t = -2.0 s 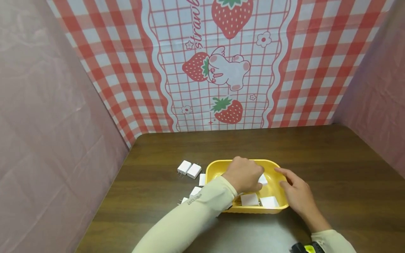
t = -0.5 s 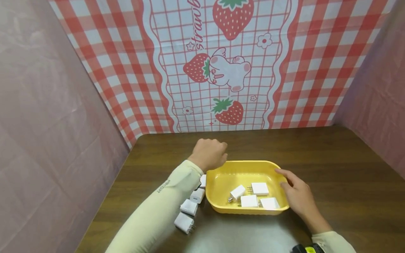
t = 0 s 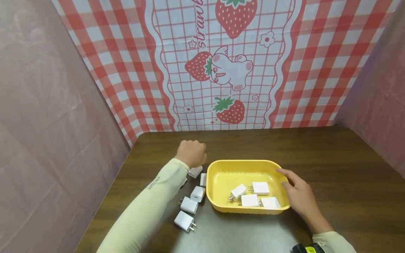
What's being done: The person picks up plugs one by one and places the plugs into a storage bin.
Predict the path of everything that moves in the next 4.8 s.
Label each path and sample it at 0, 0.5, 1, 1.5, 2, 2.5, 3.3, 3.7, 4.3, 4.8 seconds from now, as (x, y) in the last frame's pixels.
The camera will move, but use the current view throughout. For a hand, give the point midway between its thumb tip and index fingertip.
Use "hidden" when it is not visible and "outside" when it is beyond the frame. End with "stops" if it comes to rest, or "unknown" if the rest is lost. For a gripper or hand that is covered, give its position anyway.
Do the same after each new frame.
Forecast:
white plug: (186, 168) (186, 168) (188, 166) (190, 164) (189, 163) (193, 157) (197, 155) (207, 157) (226, 167) (236, 175)
left hand: (206, 154) (195, 158) (193, 161) (192, 165) (191, 165) (196, 158) (200, 153) (212, 154) (229, 166) (238, 175)

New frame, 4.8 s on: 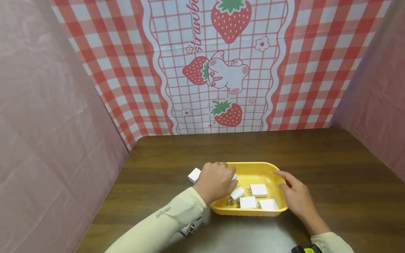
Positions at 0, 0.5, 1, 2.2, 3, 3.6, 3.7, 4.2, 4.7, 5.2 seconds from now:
left hand: (235, 177) (232, 175) (218, 166) (189, 191) (187, 203) (192, 204) (192, 204) (192, 208) (192, 209) (185, 208)

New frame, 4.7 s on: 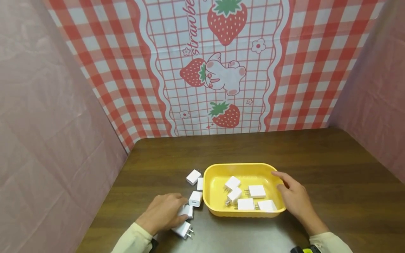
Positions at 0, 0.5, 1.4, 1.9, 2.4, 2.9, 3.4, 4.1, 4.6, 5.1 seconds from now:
white plug: (187, 212) (182, 209) (194, 177) (209, 170) (220, 173) (225, 175) (220, 181) stops
left hand: (190, 211) (184, 209) (198, 177) (211, 171) (221, 176) (226, 178) (225, 169) (200, 170) (200, 175) (202, 175)

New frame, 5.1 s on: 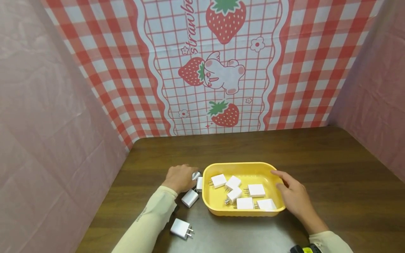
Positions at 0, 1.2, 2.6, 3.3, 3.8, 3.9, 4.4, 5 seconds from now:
white plug: (196, 176) (204, 164) (254, 182) (245, 184) stops
left hand: (201, 174) (210, 162) (258, 176) (238, 170) (217, 169) (214, 171) (201, 185) (190, 210)

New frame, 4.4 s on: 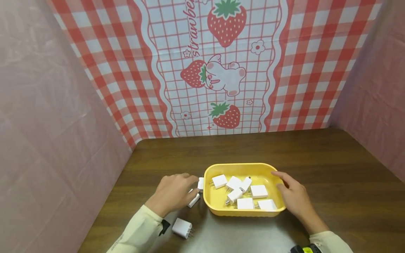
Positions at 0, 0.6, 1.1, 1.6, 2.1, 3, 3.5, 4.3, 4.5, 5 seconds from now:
white plug: (182, 228) (182, 228) (182, 228) (185, 227) (185, 223) (197, 202) (211, 190) (217, 190) (214, 194) (214, 194)
left hand: (202, 185) (191, 209) (192, 220) (195, 227) (192, 222) (204, 198) (216, 187) (224, 186) (221, 181) (201, 179)

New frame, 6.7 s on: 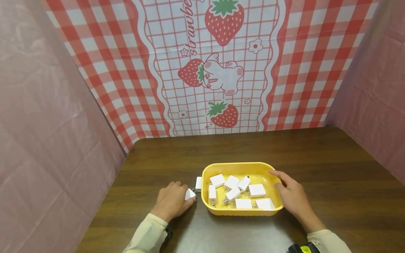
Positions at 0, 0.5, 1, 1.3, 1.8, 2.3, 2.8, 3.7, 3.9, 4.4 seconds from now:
white plug: (190, 195) (186, 188) (193, 180) (203, 176) (217, 184) (223, 193) stops
left hand: (194, 195) (190, 189) (199, 178) (209, 175) (221, 184) (224, 182) (199, 171) (207, 183) (206, 184) (200, 178)

